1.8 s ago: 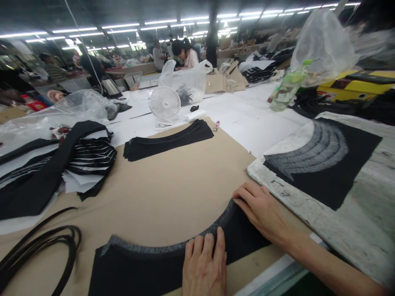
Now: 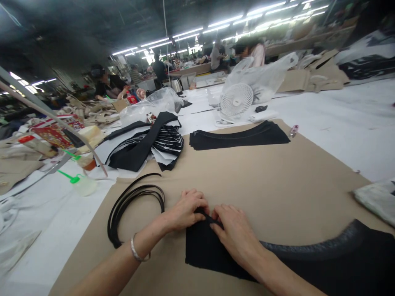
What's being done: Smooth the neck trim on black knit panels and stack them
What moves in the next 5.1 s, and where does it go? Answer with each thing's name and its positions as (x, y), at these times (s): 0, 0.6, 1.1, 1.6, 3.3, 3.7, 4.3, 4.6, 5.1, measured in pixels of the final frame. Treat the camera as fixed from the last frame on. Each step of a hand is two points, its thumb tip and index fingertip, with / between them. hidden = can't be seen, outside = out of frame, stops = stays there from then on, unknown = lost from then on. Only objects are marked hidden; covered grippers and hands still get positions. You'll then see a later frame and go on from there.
black knit panel with curved neck trim: (281, 270) (280, 269) (278, 269) (276, 264) (271, 261) (273, 261) (275, 261) stops
left hand: (204, 217)/(207, 216) (204, 215)/(207, 220) (198, 215)/(207, 221) (192, 210)/(204, 216) (184, 214)/(196, 214) (182, 217)/(195, 214) (180, 217)/(194, 213) (177, 218)/(193, 214) (184, 210)/(186, 207)
right hand: (216, 223)/(213, 222) (220, 227)/(213, 226) (221, 233)/(210, 228) (221, 234)/(208, 223) unknown

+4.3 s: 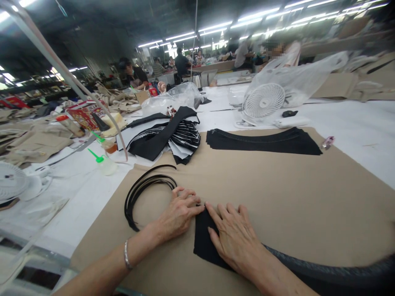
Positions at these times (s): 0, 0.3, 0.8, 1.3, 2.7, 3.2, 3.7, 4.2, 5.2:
black knit panel with curved neck trim: (295, 277) (299, 278) (296, 277) (300, 272) (306, 286) (305, 285) (306, 284) (305, 282) (304, 283)
left hand: (193, 211)/(207, 209) (191, 211)/(207, 210) (198, 205)/(200, 202) (211, 207)/(220, 190) (226, 241)/(237, 244) (224, 238)/(236, 247) (223, 239)/(237, 247) (225, 241)/(241, 249) (215, 258)/(238, 246)
right hand: (213, 227)/(208, 205) (213, 228)/(211, 201) (230, 231)/(228, 225) (233, 226)/(232, 223) (252, 251)/(245, 248) (252, 251)/(246, 250) (253, 251)/(249, 251) (253, 253)/(248, 258) (258, 261)/(248, 259)

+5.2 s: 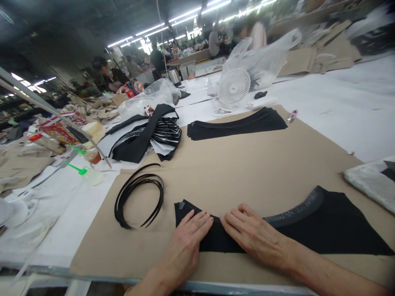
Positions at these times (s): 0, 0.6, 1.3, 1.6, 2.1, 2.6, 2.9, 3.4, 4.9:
left hand: (197, 234)/(215, 220) (189, 221)/(202, 214) (189, 220)/(201, 212) (188, 222)/(201, 216) (219, 228)/(230, 223) (228, 226)/(240, 226) (228, 225)/(243, 227) (236, 237)/(246, 223) (250, 232)/(270, 229)
right hand: (233, 228)/(226, 229) (234, 227)/(227, 231) (233, 227)/(227, 231) (233, 227)/(226, 230) (241, 229)/(237, 222) (252, 225)/(248, 225) (255, 225)/(252, 227) (259, 227)/(259, 233) (280, 228)/(274, 227)

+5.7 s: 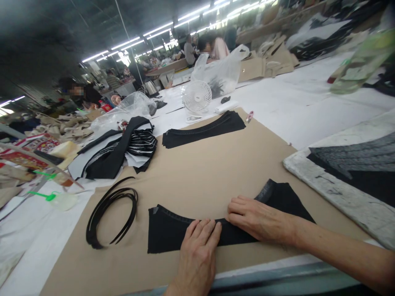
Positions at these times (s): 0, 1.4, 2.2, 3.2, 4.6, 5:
black knit panel with curved neck trim: (223, 233) (224, 242) (224, 243) (221, 245) (222, 246) (219, 246)
left hand: (207, 242)/(222, 225) (225, 234)/(233, 223) (237, 245)/(246, 227) (245, 244)/(253, 224) (269, 254)/(270, 228) (262, 227)/(268, 216)
right hand: (233, 221)/(235, 227) (249, 229)/(246, 221) (262, 226)/(260, 231) (266, 230)/(265, 225) (281, 224)/(275, 224) (285, 224)/(275, 215)

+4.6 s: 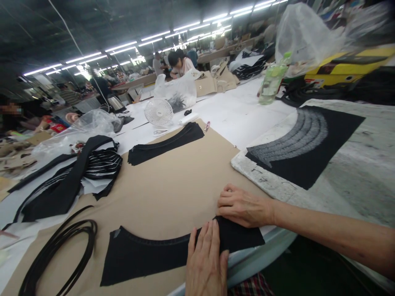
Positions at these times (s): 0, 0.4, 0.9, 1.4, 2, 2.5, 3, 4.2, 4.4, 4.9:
left hand: (219, 245)/(218, 222) (215, 222)/(219, 211) (218, 218)/(225, 209) (229, 227)/(227, 210) (223, 214)/(231, 208) (223, 216)/(230, 203) (226, 220)/(231, 207) (227, 221)/(232, 203) stops
right hand: (226, 216)/(223, 217) (230, 215)/(222, 209) (229, 208)/(227, 206) (233, 206)/(234, 209) (236, 202)/(233, 203) (236, 203)/(231, 203) (236, 202)/(235, 205) (245, 199)/(236, 202) (250, 195)/(236, 196) (253, 208)/(233, 201)

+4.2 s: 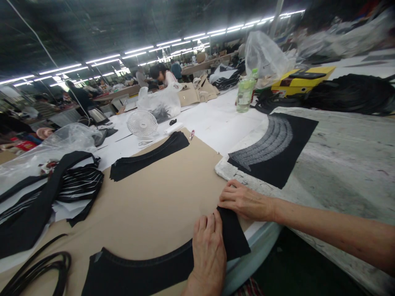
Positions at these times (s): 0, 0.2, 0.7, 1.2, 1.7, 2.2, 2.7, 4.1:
left hand: (214, 230)/(217, 211) (212, 230)/(217, 212) (213, 229)/(217, 210) (214, 230)/(216, 210) (213, 246)/(214, 222) (198, 255)/(204, 232) (205, 260)/(202, 235) (152, 295)/(148, 261)
right hand: (227, 206)/(220, 209) (232, 201)/(220, 203) (236, 213)/(218, 209) (240, 207)/(220, 201) (233, 221)/(213, 215) (227, 226)/(207, 223) (227, 230)/(207, 226) (151, 293)/(148, 267)

